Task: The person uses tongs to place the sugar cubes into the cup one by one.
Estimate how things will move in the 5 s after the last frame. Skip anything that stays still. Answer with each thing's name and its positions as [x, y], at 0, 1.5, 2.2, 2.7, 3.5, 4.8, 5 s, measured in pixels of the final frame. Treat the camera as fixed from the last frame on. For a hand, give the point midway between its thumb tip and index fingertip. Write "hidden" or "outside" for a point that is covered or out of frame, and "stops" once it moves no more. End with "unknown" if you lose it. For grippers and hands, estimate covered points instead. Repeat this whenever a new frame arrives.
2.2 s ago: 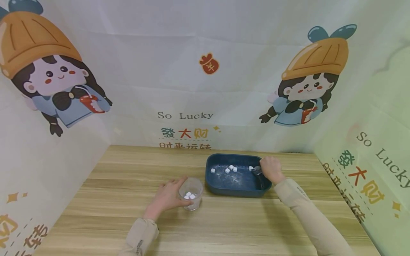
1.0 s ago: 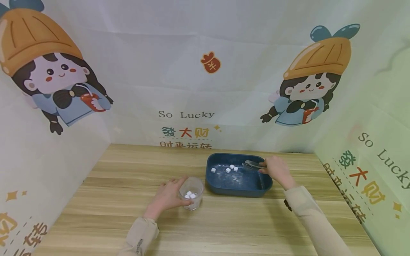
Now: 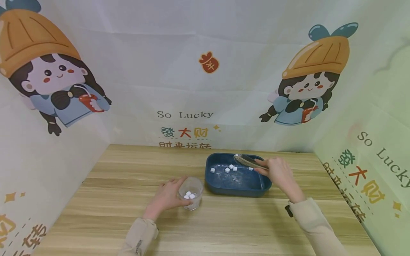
metal tongs: [252, 164] [230, 170] [216, 176] [210, 183] [212, 183] [227, 173] [233, 169]
white sugar cube: [236, 156] [212, 165] [196, 172] [192, 181] hidden hidden hidden
right hand: [246, 162] [227, 169] [213, 175] [208, 179] [210, 180] [224, 171] [229, 169]

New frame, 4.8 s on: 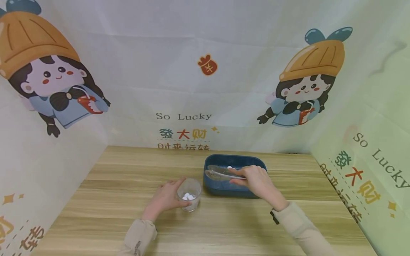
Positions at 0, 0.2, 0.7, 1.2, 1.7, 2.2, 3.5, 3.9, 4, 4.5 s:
metal tongs: [226, 174] [231, 170] [239, 168] [244, 165] [251, 162] [256, 165] [256, 169] stops
right hand: [222, 172] [227, 170] [235, 167] [240, 164] [246, 162] [252, 166] stops

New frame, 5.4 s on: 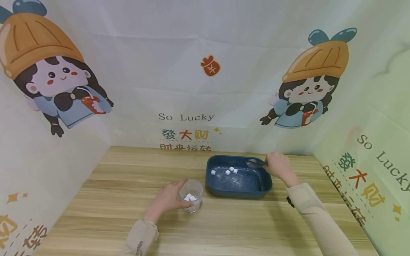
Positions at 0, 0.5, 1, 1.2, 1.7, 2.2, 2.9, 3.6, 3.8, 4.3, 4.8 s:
metal tongs: [258, 164] [251, 158] [242, 158] [237, 158] [223, 167] [208, 182] [206, 188] [219, 182] [225, 179] [234, 175] [244, 169]
white sugar cube: [249, 163] [239, 156] [229, 155] [224, 156] [209, 165] [195, 181] hidden hidden hidden hidden hidden
right hand: [258, 164] [252, 160] [243, 161] [239, 162] [226, 168] [213, 180] [210, 186] [221, 180] [226, 179] [235, 176] [242, 169]

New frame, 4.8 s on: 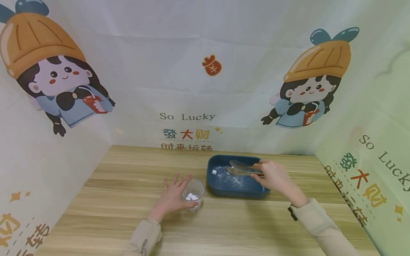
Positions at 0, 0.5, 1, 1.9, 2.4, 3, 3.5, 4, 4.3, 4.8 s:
metal tongs: [245, 169] [248, 164] [249, 161] [247, 167] [246, 170] [246, 170] [249, 169] [253, 165] [254, 164] [254, 162]
white sugar cube: [236, 171] [236, 171] [236, 171] [236, 171] [236, 170] [237, 169] [239, 168] [238, 162] [238, 158] [235, 155]
right hand: [244, 169] [247, 164] [249, 163] [246, 166] [246, 169] [247, 169] [250, 169] [250, 164] stops

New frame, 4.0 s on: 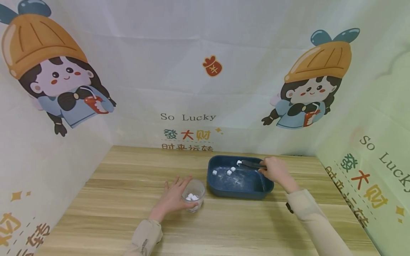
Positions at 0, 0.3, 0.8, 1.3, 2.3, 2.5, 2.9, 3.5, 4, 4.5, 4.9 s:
metal tongs: [253, 166] [254, 164] [254, 163] [246, 164] [221, 177] [219, 180] [214, 185] [213, 186] [215, 184] [226, 178] [235, 173]
white sugar cube: [239, 162] [239, 158] [236, 155] [225, 157] [199, 173] [197, 177] [194, 183] hidden hidden hidden hidden
right hand: [250, 165] [253, 164] [253, 164] [246, 165] [223, 177] [220, 179] [217, 183] [217, 183] [220, 182] [228, 178] [237, 173]

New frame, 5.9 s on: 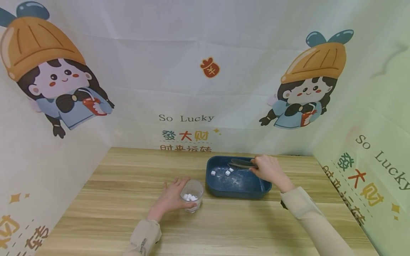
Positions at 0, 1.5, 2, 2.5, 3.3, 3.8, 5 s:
metal tongs: [244, 164] [241, 168] [240, 170] [240, 170] [245, 166] [251, 165] [232, 173]
white sugar cube: [231, 170] [231, 170] [231, 169] [231, 169] [231, 163] [235, 160] [211, 167]
right hand: [245, 166] [241, 168] [240, 167] [240, 167] [243, 165] [249, 166] [234, 174]

